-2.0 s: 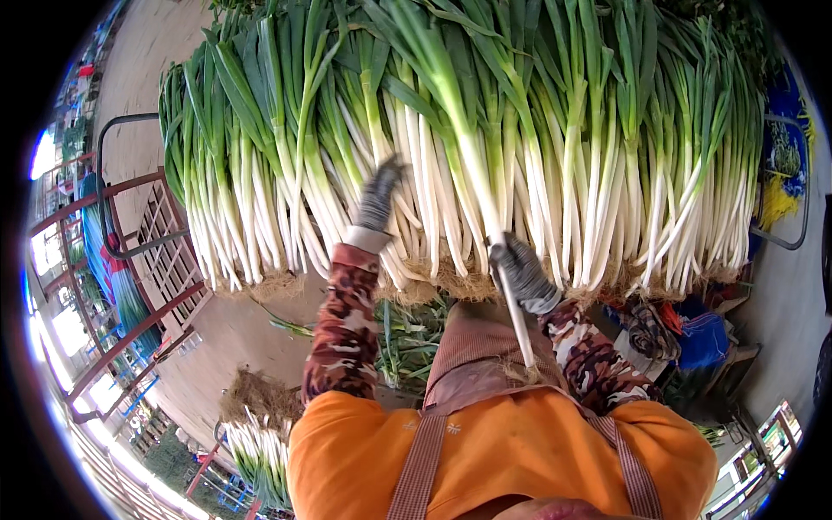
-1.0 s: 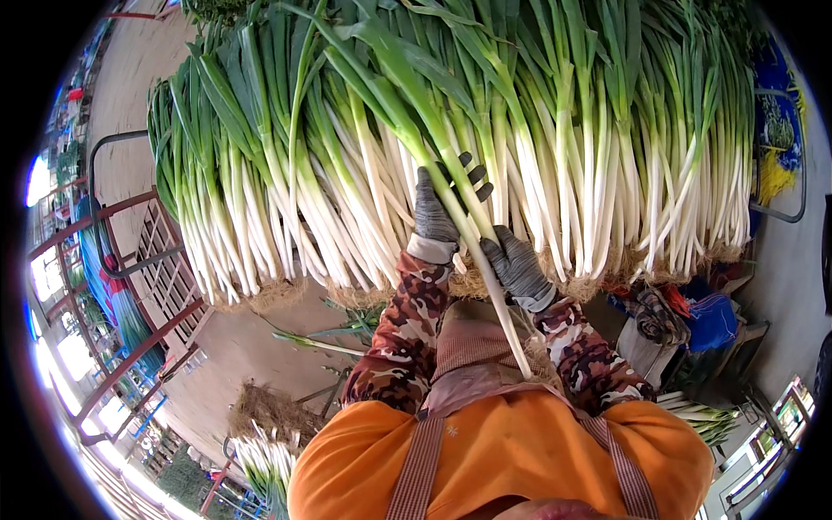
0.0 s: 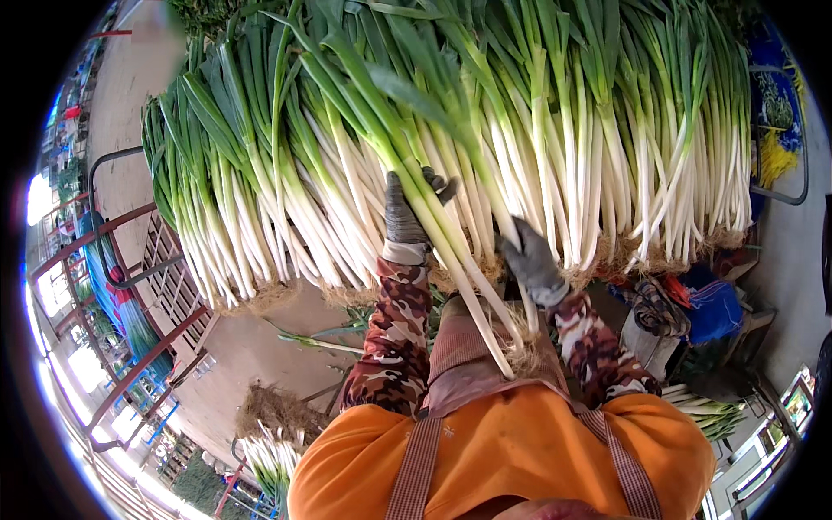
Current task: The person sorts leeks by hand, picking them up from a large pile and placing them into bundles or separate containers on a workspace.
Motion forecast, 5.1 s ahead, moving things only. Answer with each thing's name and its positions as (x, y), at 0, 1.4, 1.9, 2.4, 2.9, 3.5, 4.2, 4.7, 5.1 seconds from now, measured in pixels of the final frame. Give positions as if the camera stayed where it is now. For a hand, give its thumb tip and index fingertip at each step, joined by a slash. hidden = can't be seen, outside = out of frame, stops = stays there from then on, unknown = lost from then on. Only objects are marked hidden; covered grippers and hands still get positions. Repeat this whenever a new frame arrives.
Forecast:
bunch of leeks: (413, 182) (349, 220) (408, 220) (237, 395) (306, 236) (426, 208) (343, 231) (372, 229) (416, 228)
single leek: hidden (476, 129) (520, 145) (282, 150) (268, 159) (253, 170) stops
left hand: (392, 171)/(417, 166) (316, 229)/(345, 186) (369, 227)/(404, 194) (207, 410)/(201, 380) (287, 242)/(307, 213) (398, 219)/(436, 184) (317, 255)/(356, 205) (340, 245)/(377, 197) (372, 243)/(407, 193)
right hand: (501, 235)/(503, 219) (475, 165)/(491, 154) (544, 220)/(538, 215) (316, 190)/(323, 171) (443, 198)/(454, 182) (504, 281)/(509, 264) (465, 181)/(476, 176) (472, 210)/(484, 199) (505, 279)/(509, 260)

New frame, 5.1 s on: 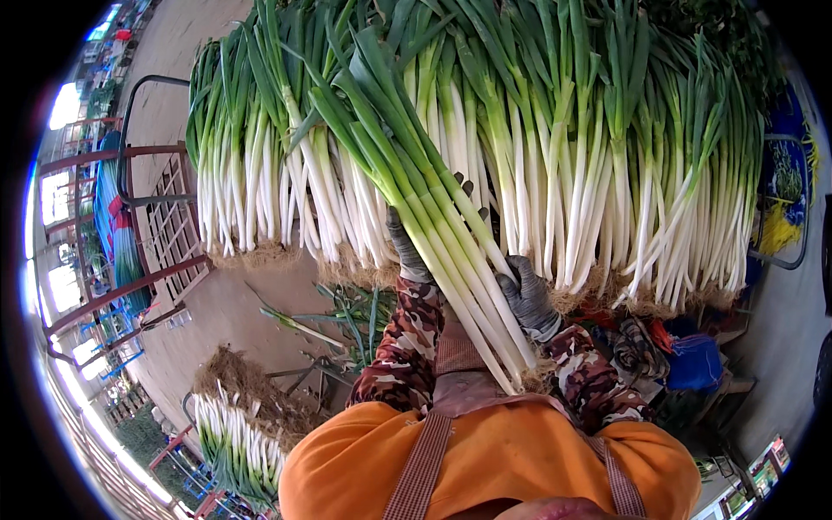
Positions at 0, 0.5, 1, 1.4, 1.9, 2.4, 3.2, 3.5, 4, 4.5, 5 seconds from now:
bunch of leeks: (429, 208) (329, 184) (283, 163) (323, 155) (377, 187) (445, 227) (441, 212) (443, 216) (486, 222) (617, 381) outside
leek leaf with withered tip: hidden hidden hidden hidden hidden hidden (470, 115) (523, 119) (533, 354) hidden hidden
left hand: (387, 209)/(428, 176) (284, 196)/(317, 156) (245, 166)/(275, 133) (283, 163)/(317, 134) (337, 190)/(371, 158) (397, 224)/(429, 200) (404, 223)/(444, 201) (401, 222)/(444, 194) (442, 220)/(514, 202) (598, 388)/(624, 361) outside
right hand: (500, 276)/(507, 261) (449, 292)/(452, 296) (485, 270)/(496, 269) (429, 156)/(443, 154) (459, 268)/(467, 263) (491, 310)/(497, 292) (463, 128)/(488, 127) (494, 149)/(501, 144) (542, 354)/(579, 340) (552, 412)/(629, 406) outside

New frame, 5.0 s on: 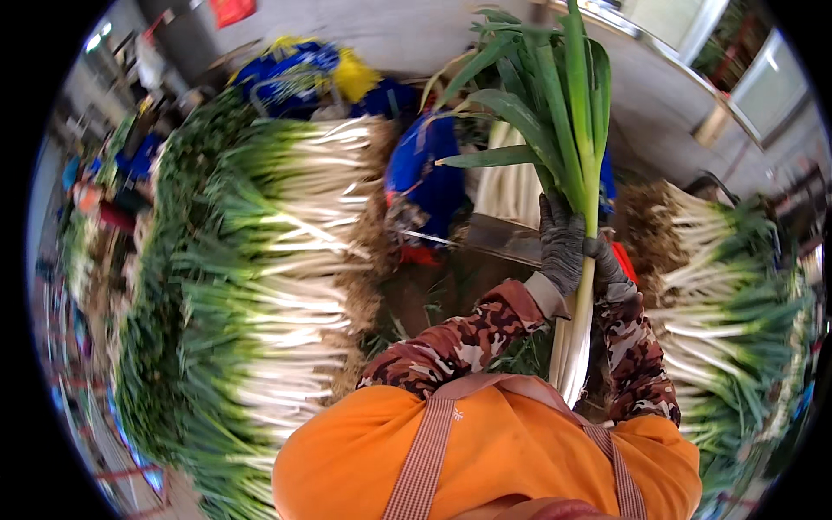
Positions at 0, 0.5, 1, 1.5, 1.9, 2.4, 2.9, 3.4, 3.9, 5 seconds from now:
bunch of leeks: (576, 195) (641, 214) (641, 217) (651, 221) (647, 235) (647, 222) (641, 212) (657, 215) (648, 226) (636, 191)
left hand: (579, 216)/(561, 188) (646, 258)/(644, 219) (633, 226)/(625, 197) (637, 221)/(636, 213) (625, 239)/(623, 228) (640, 224)/(637, 224) (629, 218)/(622, 198) (663, 224)/(650, 203) (553, 215)/(544, 206) (538, 192)/(534, 182)
right hand: (584, 245)/(568, 214) (663, 245)/(646, 229) (659, 217)/(643, 210) (678, 217)/(657, 206) (676, 228)/(654, 219) (668, 225)/(643, 218) (658, 221)/(635, 216) (661, 232)/(650, 233) (665, 231)/(647, 231) (652, 198)/(627, 197)

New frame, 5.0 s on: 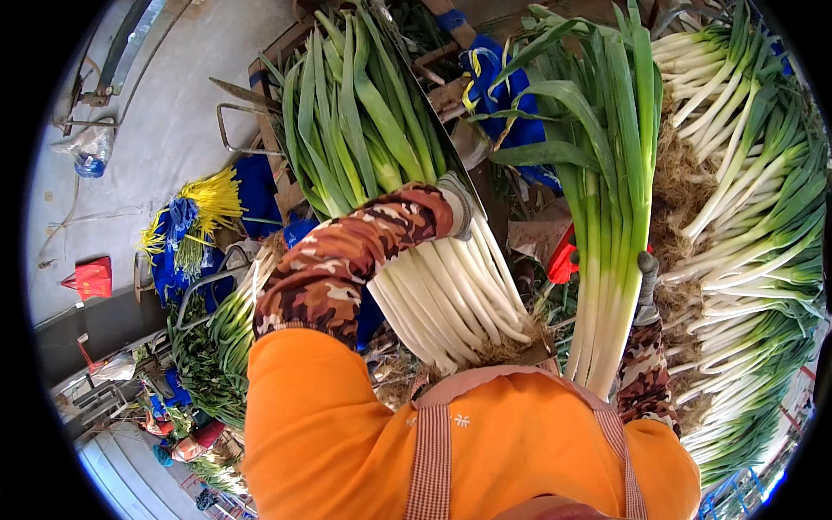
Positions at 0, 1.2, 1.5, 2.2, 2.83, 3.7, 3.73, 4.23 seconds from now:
bunch of leeks: (611, 221) outside outside (397, 108) (384, 75) (350, 37) (355, 36) (436, 149)
left hand: (466, 234)/(453, 217) (449, 253)/(426, 235) (453, 251)/(432, 235) (475, 227)/(483, 214) (479, 234)/(490, 217) (462, 248)/(465, 221) (463, 247)/(466, 221) (475, 228)/(475, 220)
right hand: (642, 254)/(597, 223) outside outside (358, 93)/(392, 64) (332, 55)/(361, 38) (289, 9)/(303, 12) (299, 11)/(314, 16) (402, 152)/(425, 110)

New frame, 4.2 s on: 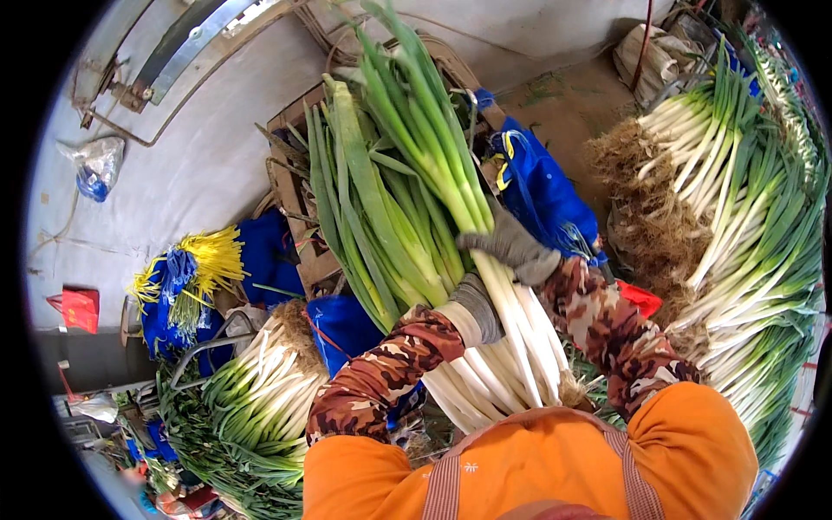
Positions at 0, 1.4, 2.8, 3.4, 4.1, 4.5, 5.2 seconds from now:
bunch of leeks: (484, 234) (446, 266) (464, 291) (475, 296) (463, 315) (483, 308) (452, 271)
left hand: (513, 307)/(509, 299) (449, 233)/(417, 247) (490, 305)/(461, 302) (521, 327)/(499, 326) (522, 395)/(504, 372) (543, 376)/(526, 385) (544, 403)/(527, 395)
right hand: (456, 237)/(468, 194) (503, 315)/(483, 325) (518, 343)/(496, 337) (526, 347)/(499, 342) (535, 345)/(513, 345) (529, 349)/(525, 346) (516, 362)/(521, 321)

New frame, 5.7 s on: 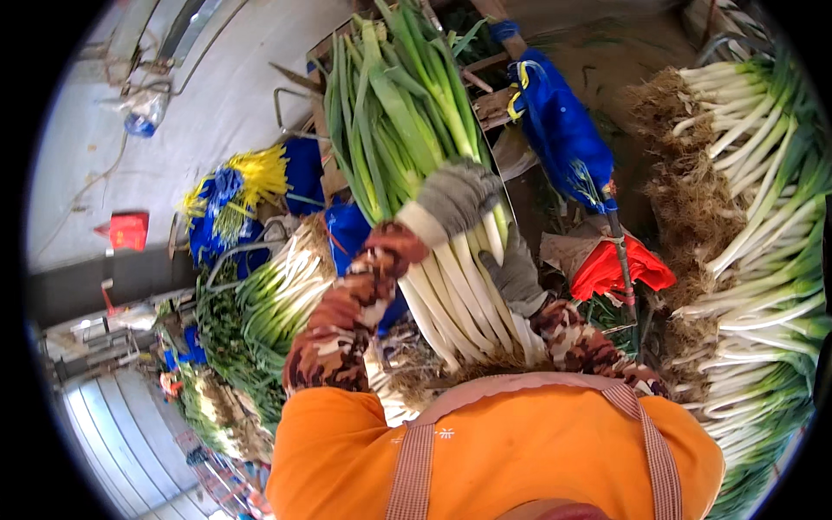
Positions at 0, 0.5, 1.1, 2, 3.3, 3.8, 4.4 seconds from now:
long green leek leaf: hidden hidden hidden (527, 196) (578, 319) (578, 319) hidden
left hand: (493, 198)/(491, 186) (462, 161)/(467, 143) (461, 151)/(462, 134) (455, 144)/(458, 128) (465, 128)/(459, 115) (511, 213)/(499, 167) (539, 341)/(530, 332)
right hand: (483, 255)/(516, 223) (482, 209)/(497, 180) (473, 177)/(485, 154) (560, 248)/(562, 238) (611, 391)/(618, 375) (506, 308)/(538, 269) (519, 317)/(536, 280)

